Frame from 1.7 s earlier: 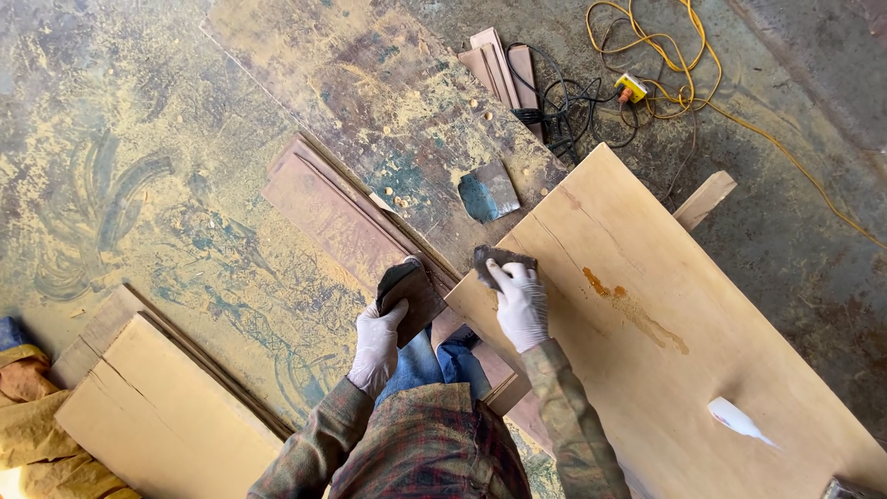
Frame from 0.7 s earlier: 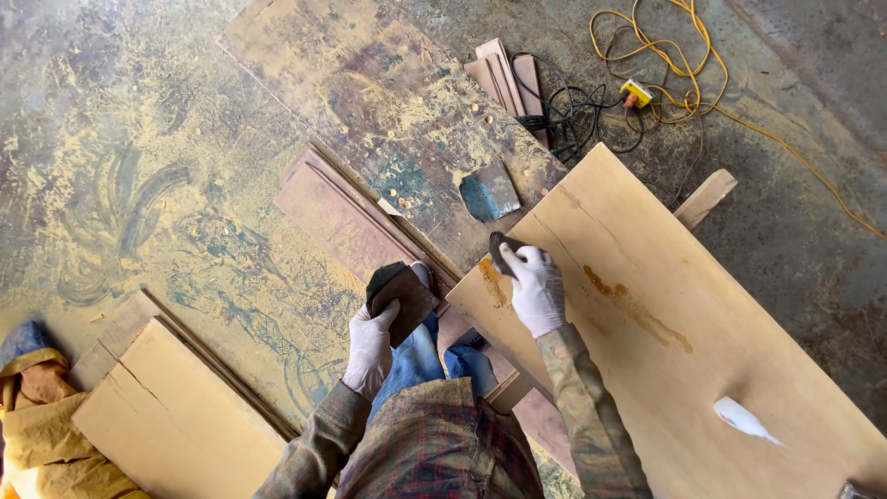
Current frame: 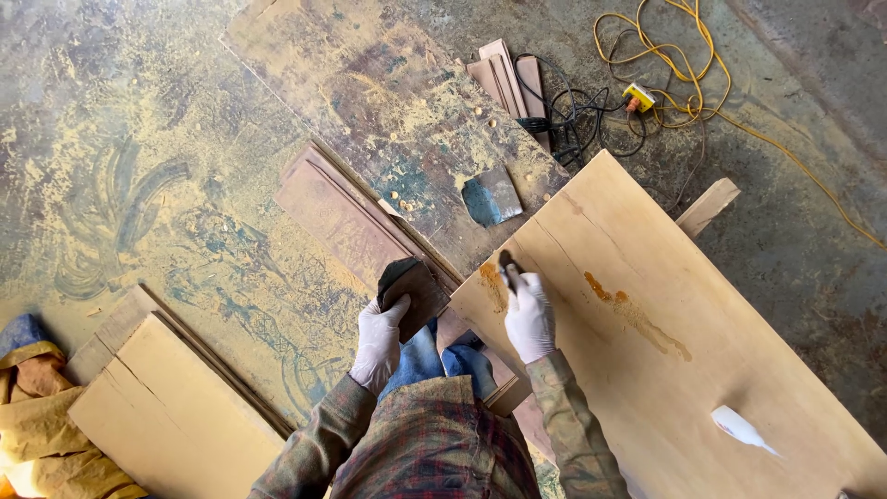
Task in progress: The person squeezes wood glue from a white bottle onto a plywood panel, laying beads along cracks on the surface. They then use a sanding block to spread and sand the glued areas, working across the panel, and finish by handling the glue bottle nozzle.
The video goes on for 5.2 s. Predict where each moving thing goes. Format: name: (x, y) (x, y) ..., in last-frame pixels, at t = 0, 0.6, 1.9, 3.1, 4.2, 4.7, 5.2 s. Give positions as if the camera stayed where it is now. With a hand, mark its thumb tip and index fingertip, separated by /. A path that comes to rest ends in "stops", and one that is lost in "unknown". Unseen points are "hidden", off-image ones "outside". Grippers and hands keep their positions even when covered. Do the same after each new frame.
dark folded sandpaper pad: (509, 268) (499, 302) (586, 303) (570, 345) (603, 290) (601, 284) (617, 266)
dark folded sandpaper pad: (410, 295) (406, 294) (435, 280) (473, 289) (466, 285) (462, 280) (445, 280)
left hand: (406, 296)/(407, 286) (399, 295)/(399, 284) (427, 287)/(430, 271) (466, 291)/(467, 272) (457, 287)/(456, 270) (450, 282)/(451, 265) (436, 280)/(437, 264)
right hand: (503, 293)/(499, 270) (490, 321)/(487, 290) (573, 321)/(582, 288) (580, 351)/(578, 327) (588, 309)/(598, 278) (579, 303)/(598, 273) (601, 283)/(611, 254)

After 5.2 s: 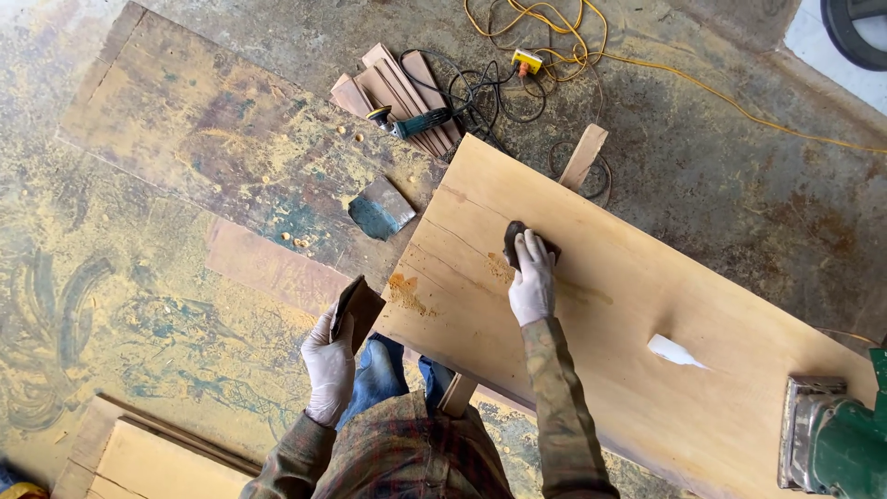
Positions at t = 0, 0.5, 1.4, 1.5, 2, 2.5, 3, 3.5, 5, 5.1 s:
dark folded sandpaper pad: (528, 245) (519, 290) (511, 258) (503, 274) (545, 286) (549, 291) (573, 300) (594, 296) (483, 331) (565, 306)
dark folded sandpaper pad: (358, 312) (353, 311) (361, 318) (366, 318) (364, 321) (377, 324) (383, 329) (365, 359) (332, 386) (344, 386)
left hand: (348, 316)/(347, 299) (346, 317)/(344, 301) (351, 325)/(351, 312) (353, 324)/(352, 308) (356, 325)/(355, 310) (370, 328)/(369, 314) (374, 336)/(375, 323) (357, 367)/(354, 351) (321, 391)/(322, 374) (336, 392)/(337, 375)
right hand: (519, 266)/(519, 236) (513, 310)/(510, 278) (498, 275)/(500, 245) (496, 294)/(490, 269) (537, 302)/(524, 276) (539, 310)/(540, 277) (561, 314)/(569, 290) (573, 309)/(582, 284) (482, 352)/(477, 324) (543, 324)/(549, 298)

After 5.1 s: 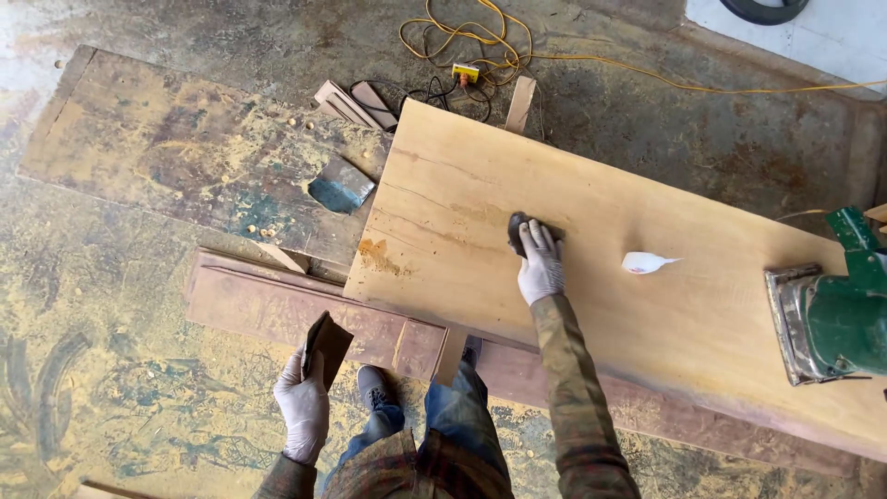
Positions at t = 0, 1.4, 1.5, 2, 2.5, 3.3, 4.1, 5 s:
dark folded sandpaper pad: (532, 234) (570, 212) (600, 210) (549, 207) (530, 209) (589, 212) (548, 210) (461, 223)
dark folded sandpaper pad: (327, 348) (395, 280) (387, 276) (380, 291) (372, 296) (382, 307) (371, 312) (379, 307)
left hand: (319, 354)/(318, 339) (385, 283)/(378, 273) (381, 284)/(375, 273) (369, 295)/(365, 284) (366, 302)/(361, 290) (374, 312)/(368, 300) (363, 320)/(356, 309) (371, 314)/(364, 300)
right hand: (516, 258)/(515, 229) (566, 236)/(567, 204) (576, 230)/(586, 202) (546, 227)/(548, 199) (539, 222)/(518, 204) (574, 234)/(583, 204) (552, 231)/(551, 202) (464, 250)/(451, 220)

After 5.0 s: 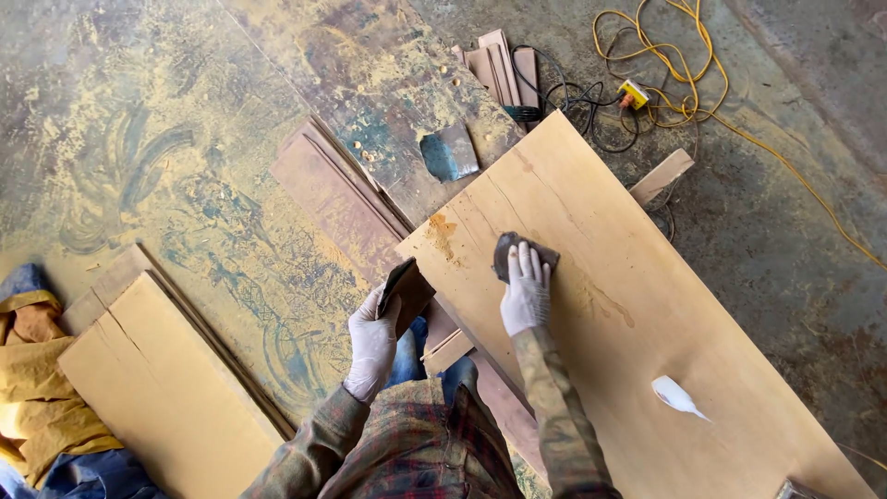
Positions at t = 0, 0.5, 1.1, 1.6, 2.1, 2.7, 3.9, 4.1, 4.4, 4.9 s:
dark folded sandpaper pad: (524, 258) (504, 255) (465, 277) (446, 233) (485, 231) (472, 213) (495, 261) (551, 297) (584, 284) (619, 317)
dark folded sandpaper pad: (405, 294) (392, 297) (363, 291) (362, 281) (359, 282) (353, 288) (369, 280) (373, 277) (469, 314) (496, 333)
left hand: (394, 297)/(396, 280) (381, 299)/(381, 282) (356, 294)/(354, 278) (351, 285)/(351, 270) (349, 284)/(349, 269) (342, 289)/(344, 273) (362, 282)/(359, 263) (371, 282)/(371, 256) (446, 319)/(464, 287) (488, 344)/(515, 327)
right hand: (511, 283)/(516, 250) (494, 281)/(491, 243) (460, 299)/(452, 264) (441, 260)/(436, 224) (475, 257)/(482, 221) (459, 236)/(460, 203) (478, 286)/(487, 250) (522, 315)/(538, 283) (556, 302)/(581, 271) (599, 336)/(625, 309)

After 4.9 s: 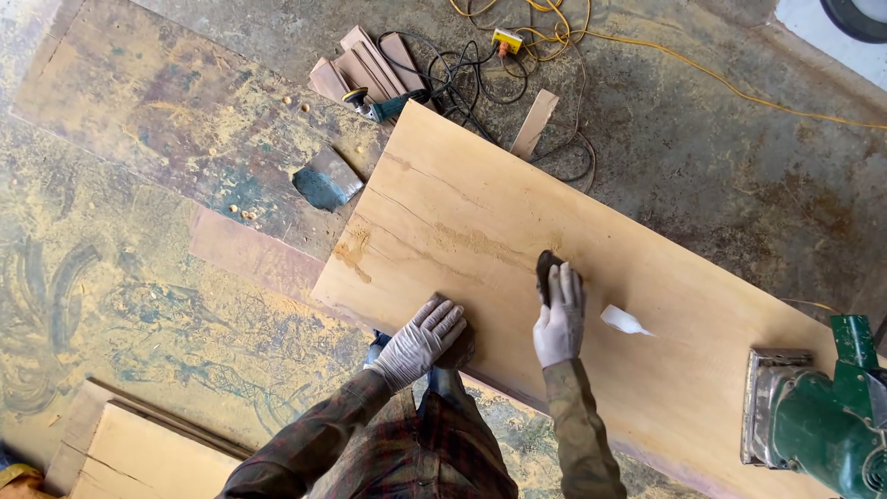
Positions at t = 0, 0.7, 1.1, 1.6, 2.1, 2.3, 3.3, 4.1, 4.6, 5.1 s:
dark folded sandpaper pad: (554, 274) (488, 268) (480, 269) (493, 252) (446, 249) (487, 250) (468, 211) (476, 224) (492, 214) (476, 263)
left hand: (445, 350)/(464, 323) (422, 337)/(453, 306) (421, 337)/(452, 307) (421, 339)/(453, 307) (418, 347)/(454, 311) (426, 342)/(454, 311) (414, 348)/(450, 314) (417, 343)/(448, 308) stops
right hand: (545, 298)/(556, 266) (479, 295)/(480, 256) (480, 292)/(471, 257) (483, 279)/(485, 240) (441, 277)/(435, 239) (477, 281)/(474, 242) (456, 236)/(460, 200) (469, 252)/(467, 216) (492, 234)/(496, 203) (469, 282)/(474, 251)

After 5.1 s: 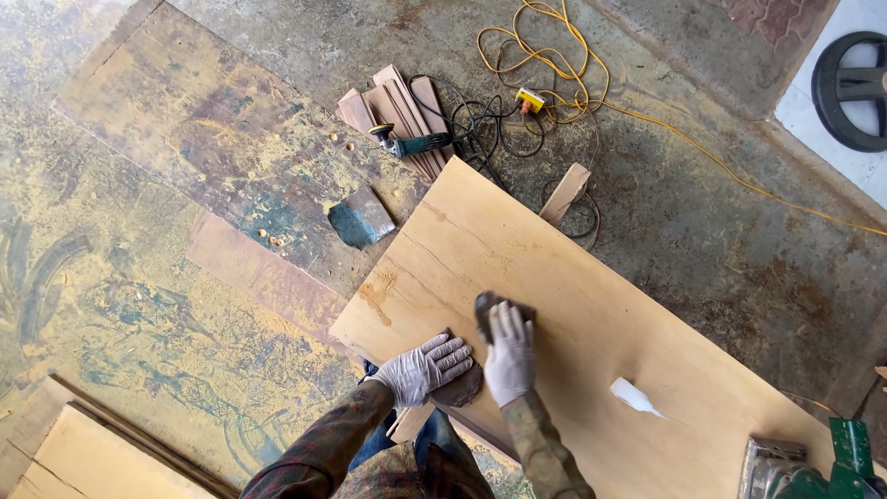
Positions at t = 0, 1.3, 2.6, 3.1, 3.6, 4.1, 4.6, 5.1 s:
dark folded sandpaper pad: (502, 315) (540, 251) (518, 280) (478, 390) (467, 378) (464, 404) stops
dark folded sandpaper pad: (456, 374) (458, 370) (424, 368) (437, 385) (458, 370) (463, 379) stops
white glue bottle: (633, 396) (633, 396) (633, 396) (633, 396) (633, 396) (578, 331) (545, 281) (550, 283)
left hand: (432, 388)/(471, 356) (435, 381)/(471, 353) (433, 385)/(432, 352) (453, 392)/(463, 382) (434, 363)/(437, 353) (443, 383)/(453, 355) stops
right hand: (492, 333)/(501, 304) (521, 267)/(534, 242) (507, 297)/(512, 271) (479, 419)/(476, 387) (599, 414)/(661, 410) (565, 332)/(583, 314) (544, 287)/(551, 273) (546, 288)/(552, 277)

